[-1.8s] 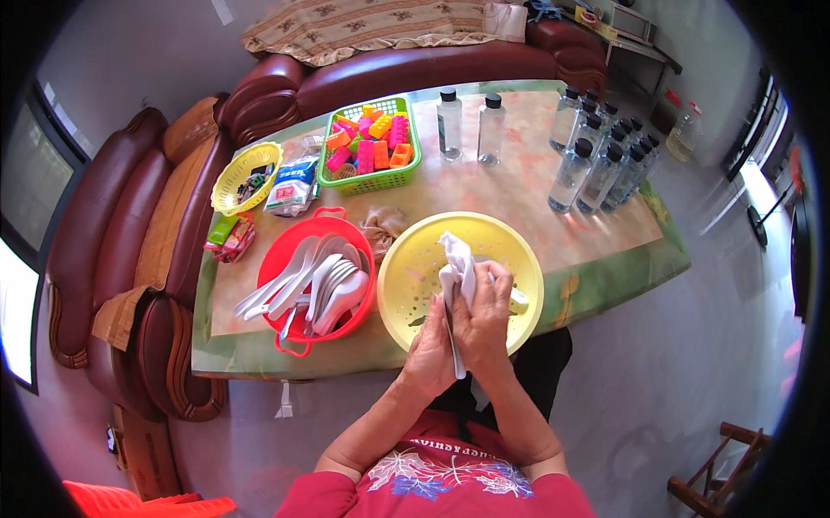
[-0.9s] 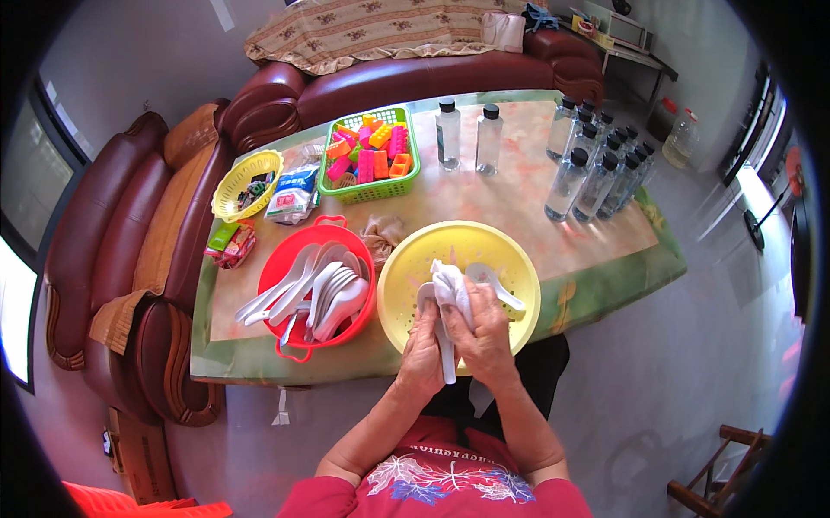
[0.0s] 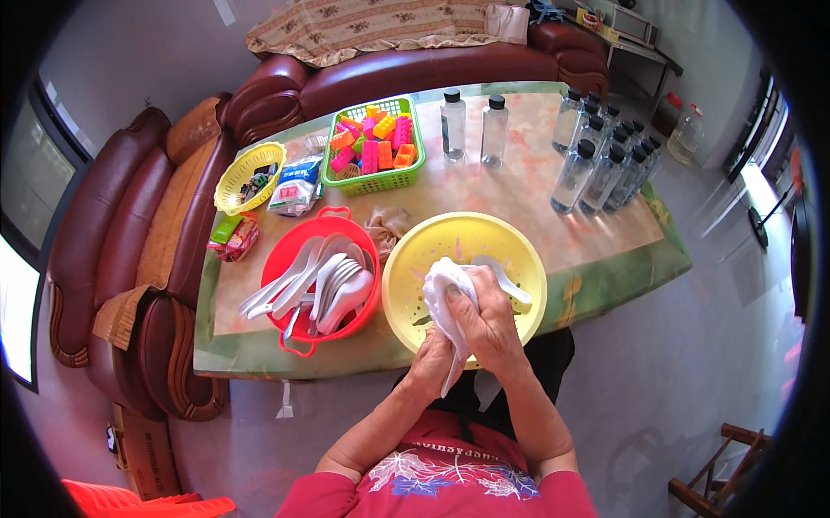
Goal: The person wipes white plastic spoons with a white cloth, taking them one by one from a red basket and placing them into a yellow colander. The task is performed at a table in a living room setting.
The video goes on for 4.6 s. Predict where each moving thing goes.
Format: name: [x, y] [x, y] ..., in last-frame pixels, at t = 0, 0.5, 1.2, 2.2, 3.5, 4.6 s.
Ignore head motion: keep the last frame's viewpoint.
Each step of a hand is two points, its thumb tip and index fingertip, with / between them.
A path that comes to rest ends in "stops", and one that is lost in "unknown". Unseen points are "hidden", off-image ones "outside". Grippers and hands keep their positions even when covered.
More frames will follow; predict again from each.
white cloth: [447, 293] [446, 359] [447, 356] [452, 333] [452, 384] [463, 386]
white plastic spoon: [454, 363] [429, 298] [448, 312] [441, 303] [355, 269] [349, 297]
left hand: [444, 311]/[467, 301] [415, 280]/[418, 257] [422, 292]/[452, 279] [437, 298]/[439, 274] [354, 284]/[358, 256] [446, 292]/[446, 265]
right hand: [452, 293]/[452, 275] [447, 370]/[445, 343] [448, 370]/[439, 350] [455, 354]/[455, 332] [458, 395]/[454, 370] [469, 400]/[468, 372]

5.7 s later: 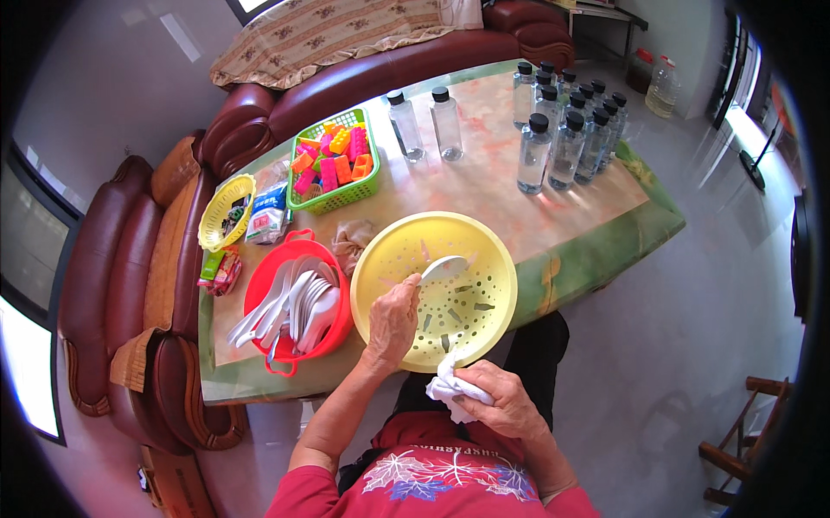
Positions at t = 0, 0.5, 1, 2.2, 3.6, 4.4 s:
white cloth: [453, 390] [485, 284] [466, 266] [429, 305] [456, 277] [449, 284]
white plastic spoon: [440, 269] [442, 282] [444, 300] [432, 282] [436, 320] [425, 332]
left hand: [417, 291]/[417, 276] [415, 309]/[422, 304] [446, 326]/[453, 319] [405, 312]/[437, 316] [433, 330]/[448, 324] [438, 339]/[440, 332]
right hand: [459, 401]/[455, 372] [477, 295]/[496, 266] [458, 281]/[471, 261] [432, 333]/[428, 303] [459, 255]/[454, 244] [458, 262]/[458, 246]

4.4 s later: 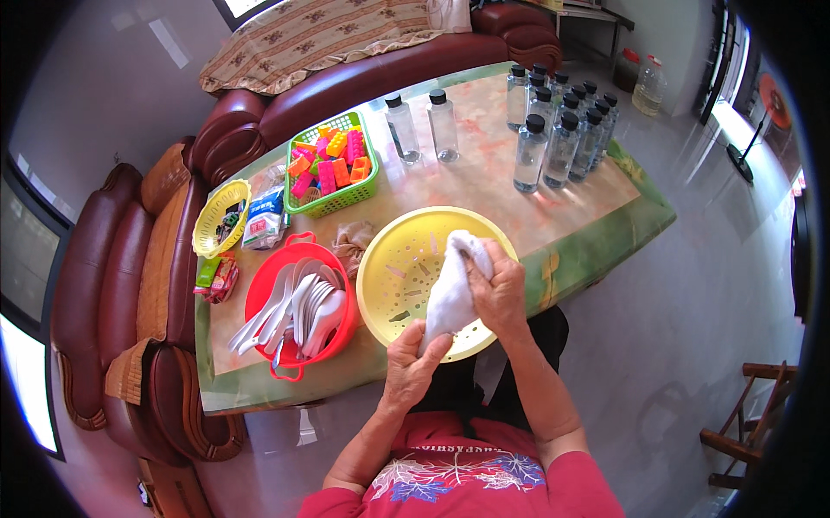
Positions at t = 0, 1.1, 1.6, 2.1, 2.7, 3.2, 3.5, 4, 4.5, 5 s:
white cloth: [455, 282] [493, 266] [419, 329] [411, 291] [444, 285] [417, 313] [430, 336] [434, 329] [415, 315] [477, 270]
white plastic spoon: [433, 330] [416, 300] [419, 293] [427, 290] [432, 315] [416, 313] [407, 311] [414, 315] [422, 363] [425, 323]
left hand: [447, 337]/[447, 330] [402, 314]/[421, 310] [384, 309]/[418, 295] [382, 318]/[417, 299] [447, 327]/[444, 309] [406, 311]/[393, 285] [404, 307]/[416, 287] [406, 325]/[405, 289] [403, 324]/[439, 326] [404, 314]/[438, 316]
right hand: [463, 260]/[463, 244] [490, 266]/[500, 251] [428, 349]/[420, 321] [430, 322]/[425, 286] [447, 296]/[440, 276] [428, 326]/[428, 309] [435, 343]/[429, 327] [427, 338]/[425, 327] [428, 324]/[423, 293] [474, 272]/[472, 269]

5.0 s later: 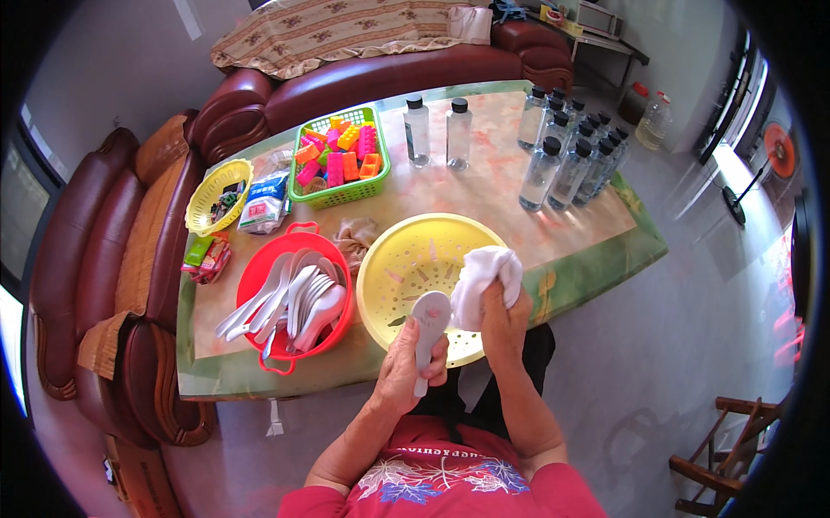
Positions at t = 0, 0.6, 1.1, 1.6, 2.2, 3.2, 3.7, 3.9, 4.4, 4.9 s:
white cloth: [485, 280] [423, 349] [412, 336] [442, 323] [445, 302] [447, 291] stops
white plastic spoon: [428, 326] [388, 303] [386, 310] [322, 278] [308, 279] hidden hidden hidden hidden hidden
stack of white plastic spoons: [306, 297] [306, 297] [306, 297] [306, 297] [306, 297] [309, 280] [304, 276] [299, 273] [285, 259] [401, 237]
left hand: [409, 316]/[441, 321] [364, 309]/[397, 301] [378, 314]/[397, 301] [327, 283]/[319, 273] [315, 298]/[293, 276] [295, 294]/[275, 280] [302, 282]/[280, 268] [304, 275]/[282, 261] [301, 258]/[272, 243] [369, 269]/[352, 233]
right hand: [483, 282]/[479, 278] [425, 361]/[430, 335] [401, 349]/[400, 333] [436, 329]/[436, 322] [438, 307]/[436, 301] [444, 299]/[441, 292] stops

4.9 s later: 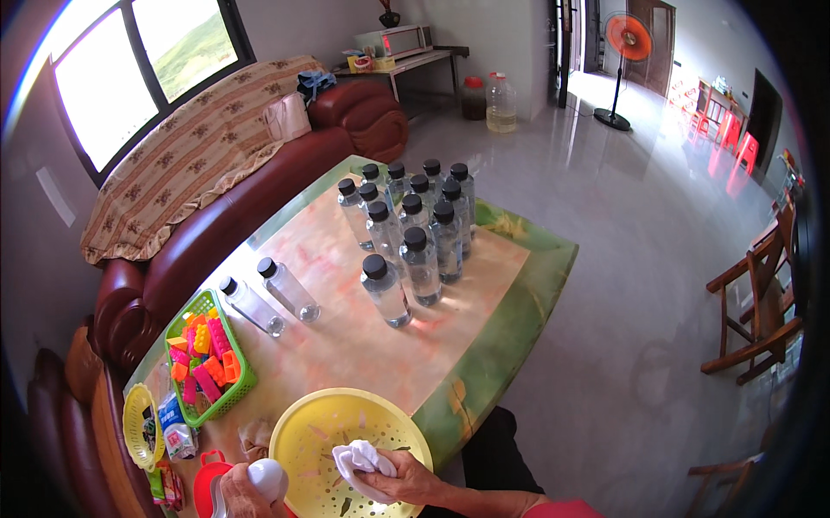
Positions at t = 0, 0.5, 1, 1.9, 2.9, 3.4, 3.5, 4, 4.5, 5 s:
white cloth: [363, 466] [375, 454] [349, 458] [394, 435] [349, 479] [341, 467] [340, 482] [343, 485] [371, 458] [375, 452]
stack of white plastic spoons: [266, 480] [280, 485] [309, 477] [339, 466] [320, 517] stops
white plastic spoon: hidden hidden hidden hidden [345, 457] [347, 478] [340, 461] [347, 465] [365, 492] [382, 496]
left hand: [276, 482]/[240, 465] [301, 494]/[268, 472] [364, 466]/[350, 437] [381, 486]/[369, 489] [339, 491]/[351, 482] [349, 499]/[350, 484] [338, 500]/[346, 486] [334, 513]/[355, 486] [362, 496]/[365, 487] [387, 507]/[378, 494]
right hand: [359, 477]/[352, 464] [369, 465]/[363, 452] [358, 478]/[355, 455] [391, 449]/[397, 438] [364, 499]/[350, 485] [352, 478]/[342, 468] [357, 493]/[344, 483] [357, 491]/[347, 481] [376, 462]/[368, 438] [364, 439]/[355, 445]

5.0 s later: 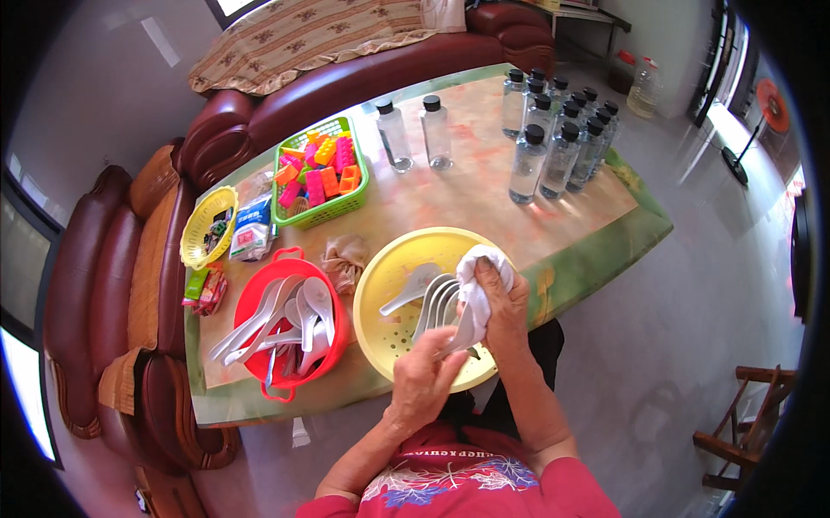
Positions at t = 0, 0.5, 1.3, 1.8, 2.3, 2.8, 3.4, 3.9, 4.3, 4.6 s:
white cloth: [481, 280] [453, 294] [472, 292] [436, 341] [429, 292] [429, 331] [421, 353] [426, 293] [447, 319] [445, 321]
white plastic spoon: [463, 330] [455, 326] [443, 319] [438, 301] [430, 335] [412, 302] [415, 302] [418, 323] [324, 293] [309, 315]
left hand: [460, 345]/[458, 328] [443, 334]/[448, 322] [419, 318]/[439, 300] [397, 312]/[437, 312] [405, 316]/[445, 320] [399, 314]/[419, 308] [392, 315]/[417, 306] [410, 327]/[429, 338] [321, 314]/[309, 296] [308, 321]/[295, 308]
right hand: [480, 261]/[465, 267] [447, 313]/[455, 289] [471, 287]/[477, 277] [438, 352]/[435, 337] [440, 311]/[439, 293] [433, 351]/[433, 331] [424, 371]/[426, 358] [424, 309]/[431, 293] [447, 328]/[450, 313] [453, 329]/[454, 313]

